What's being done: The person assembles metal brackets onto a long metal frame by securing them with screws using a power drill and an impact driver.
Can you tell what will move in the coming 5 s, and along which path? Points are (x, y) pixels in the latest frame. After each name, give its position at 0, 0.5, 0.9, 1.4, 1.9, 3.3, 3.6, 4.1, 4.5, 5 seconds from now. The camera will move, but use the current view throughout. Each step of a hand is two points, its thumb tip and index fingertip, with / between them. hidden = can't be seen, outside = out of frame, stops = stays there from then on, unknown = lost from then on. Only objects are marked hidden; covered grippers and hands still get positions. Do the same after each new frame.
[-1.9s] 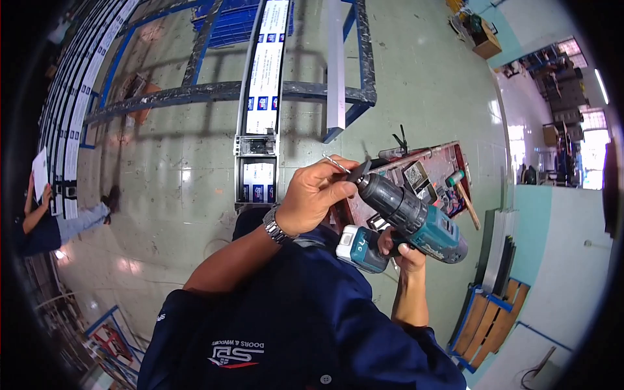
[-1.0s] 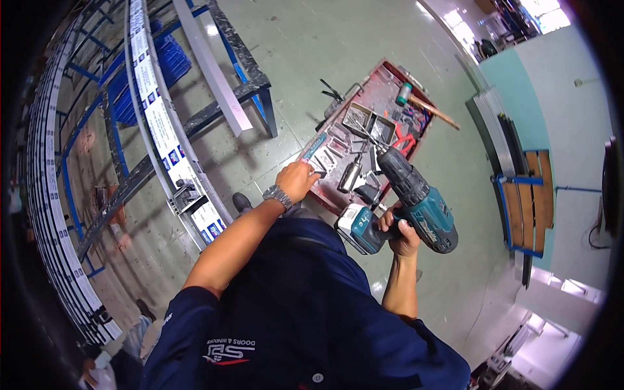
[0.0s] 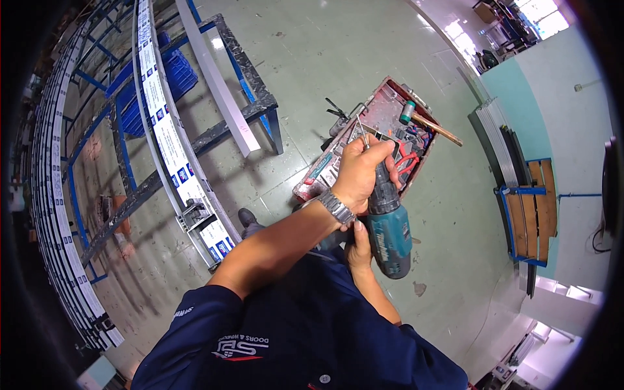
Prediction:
teal cordless drill: (387, 214) (393, 234) (389, 238) (391, 248) (389, 245) (352, 217) (361, 221) (377, 230) (374, 242) (356, 257)
steel drill bit: (363, 134) (379, 142) (376, 126) (372, 128) (368, 126) (349, 134) hidden hidden hidden hidden
left hand: (389, 140)/(380, 151) (377, 127)/(402, 153) (377, 126)/(389, 158) (376, 131)/(387, 170) (379, 134)/(388, 170) (374, 164)/(369, 164) (377, 166)/(375, 166) (369, 181)/(379, 183) (384, 186)/(385, 195) (359, 213)/(354, 221)
right hand: (362, 225)/(349, 224) (371, 236)/(374, 229) (361, 236)/(374, 222) (365, 244)/(375, 232) (374, 241)/(378, 221) (356, 223)/(364, 214) (360, 223)/(367, 213) (357, 234)/(364, 230) (368, 244)/(376, 238) (363, 263)/(368, 251)

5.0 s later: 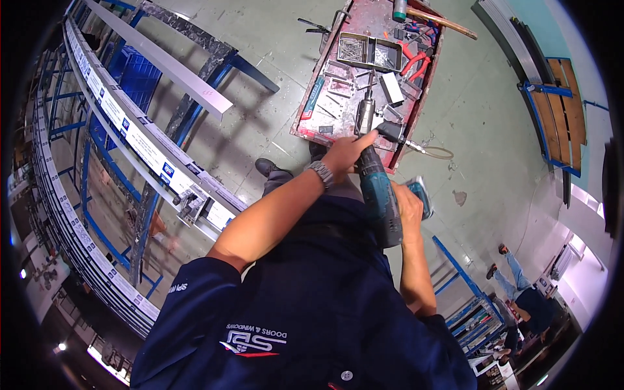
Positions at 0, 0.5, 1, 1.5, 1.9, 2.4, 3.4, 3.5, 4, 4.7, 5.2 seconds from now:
teal cordless drill: (379, 193) (395, 216) (399, 208) (376, 180) (372, 163) (369, 164) (365, 159) (364, 156) (356, 150) (347, 147) (369, 150)
left hand: (371, 139)/(368, 149) (324, 128)/(323, 130) (324, 128)/(323, 128) (328, 148)/(326, 147) (331, 152)/(329, 146) (329, 147)/(329, 149) (329, 148)/(330, 148) (329, 148)/(330, 149) (329, 146)/(330, 148) (328, 147)/(330, 148) (314, 152)/(316, 153)
right hand: (389, 199)/(391, 184) (398, 224)/(402, 214) (400, 217)/(403, 203) (379, 197)/(379, 184) (369, 187)/(374, 175) (367, 188)/(369, 174) (368, 183)/(368, 167) (368, 180)/(367, 163) (363, 176)/(363, 157) (354, 170)/(354, 153) (372, 174)/(370, 162)

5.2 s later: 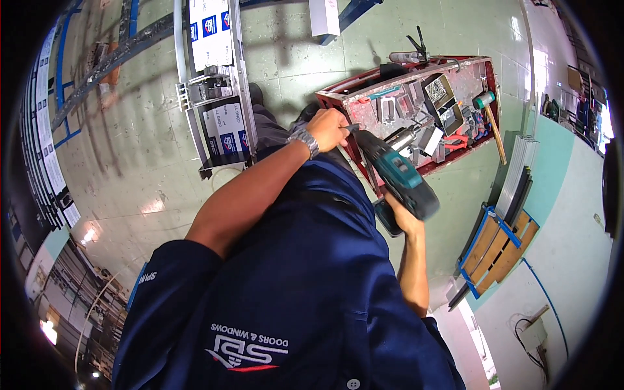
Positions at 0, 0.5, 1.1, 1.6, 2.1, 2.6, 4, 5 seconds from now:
teal cordless drill: (396, 174) (416, 206) (420, 216) (456, 175) (481, 114) (478, 95) stops
gray pneumatic impact driver: (402, 140) (402, 140) (402, 140) (402, 140) (402, 140) (402, 140) (406, 160) (431, 167)
small dark flat bracket: (352, 128) (376, 131) (386, 142) (295, 151) (221, 162) hidden hidden hidden
left hand: (345, 132)/(344, 133) (367, 137)/(366, 130) (377, 151)/(377, 140) (286, 143)/(286, 142) (223, 175)/(220, 185) (288, 160)/(287, 148) (465, 124)/(464, 123) (223, 181)/(237, 172)
right hand: (383, 192)/(387, 182) (391, 217)/(400, 204) (406, 219)/(408, 204) (443, 185)/(460, 174) (484, 128)/(497, 115) (471, 110)/(486, 100) (391, 153)/(412, 147) (425, 174)/(441, 166)

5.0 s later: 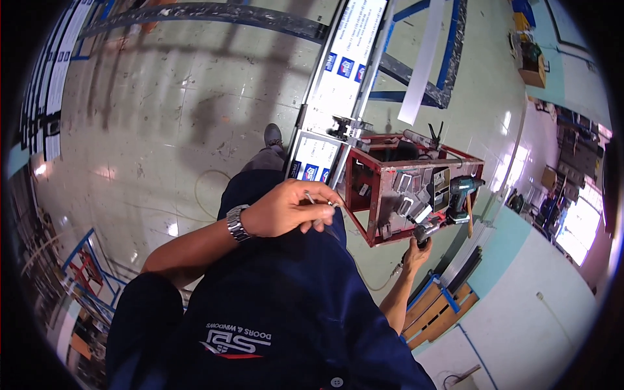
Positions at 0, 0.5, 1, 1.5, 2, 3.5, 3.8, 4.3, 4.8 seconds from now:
gray pneumatic impact driver: (423, 234) (403, 256) (398, 266) (377, 275) (375, 267) (334, 134) (343, 133) (347, 142) (343, 139)
long silver screw: (324, 202) (328, 194) (303, 175) (307, 170) (310, 156) (311, 120) hidden hidden hidden
long silver screw: (310, 198) (311, 191) (288, 185) (283, 175) (290, 167) (263, 157) (257, 161) (253, 161) (257, 164)
left hand: (331, 213)/(340, 209) (331, 205)/(338, 196) (315, 184)/(320, 179) (312, 171)/(316, 177) (316, 162)/(319, 170) (283, 139)/(293, 130) (279, 145)/(288, 135) stops
right hand: (415, 238)/(426, 234) (375, 268)/(384, 261) (376, 268)/(383, 251) (366, 273)/(373, 254) (371, 273)/(376, 251) (335, 214)/(347, 177) (331, 212)/(343, 185) stops

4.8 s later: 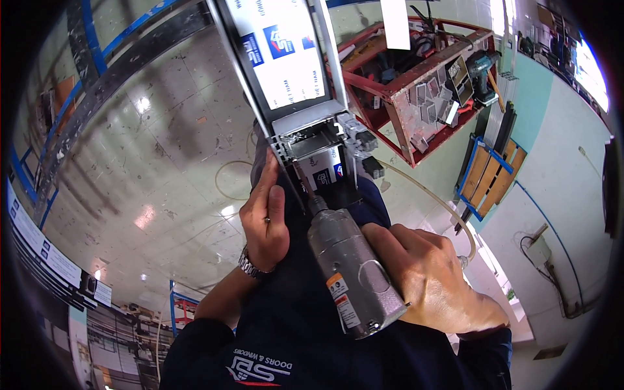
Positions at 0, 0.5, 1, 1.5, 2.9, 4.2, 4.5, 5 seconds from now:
gray pneumatic impact driver: (353, 271) (383, 254) (415, 207) (413, 190) (384, 188) (420, 237) (425, 238) (444, 239)
long silver screw: (266, 220) (283, 213) (293, 192) (295, 183) hidden (278, 207) (291, 209) (297, 206)
left hand: (274, 187)/(273, 159) (288, 180)/(281, 151) (290, 170)/(285, 143) (289, 165)/(284, 137) (246, 187)/(246, 175) (287, 211)/(287, 202) (296, 211)/(303, 203) (298, 205)/(312, 202)
right hand: (370, 273)/(374, 234) (387, 263)/(377, 220) (416, 245)/(405, 189) (425, 227)/(402, 177) (406, 228)/(388, 166) (404, 250)/(405, 233) (406, 251)/(409, 237) (417, 254)/(422, 231)

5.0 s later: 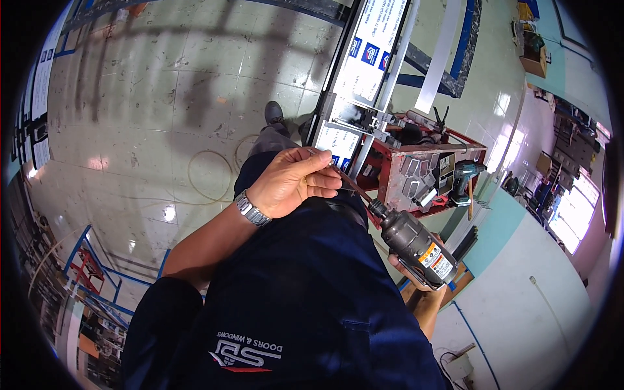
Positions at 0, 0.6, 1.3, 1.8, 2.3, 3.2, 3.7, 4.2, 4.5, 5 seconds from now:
gray pneumatic impact driver: (417, 249) (447, 200) (438, 162) (419, 148) (417, 147) (407, 135) (495, 223) (377, 235) (370, 227) (395, 206)
long silver screw: (317, 156) (354, 113) hidden hidden hidden hidden hidden hidden hidden hidden
left hand: (320, 153)/(330, 160) (360, 117)/(376, 121) (329, 136)/(323, 106) (331, 130)/(330, 112) (330, 129)/(330, 111) (334, 132)/(329, 112) (321, 128)/(318, 102) (313, 127)/(312, 96) (379, 146)/(387, 121) (356, 126)/(336, 99)
right hand: (386, 262)/(400, 235) (421, 231)/(425, 213) (435, 198)/(440, 157) (425, 181)/(417, 134) (422, 190)/(418, 126) (422, 166)/(413, 123) (469, 240)/(472, 221) (364, 239)/(367, 234) (365, 232)/(371, 226) (388, 219)/(407, 208)

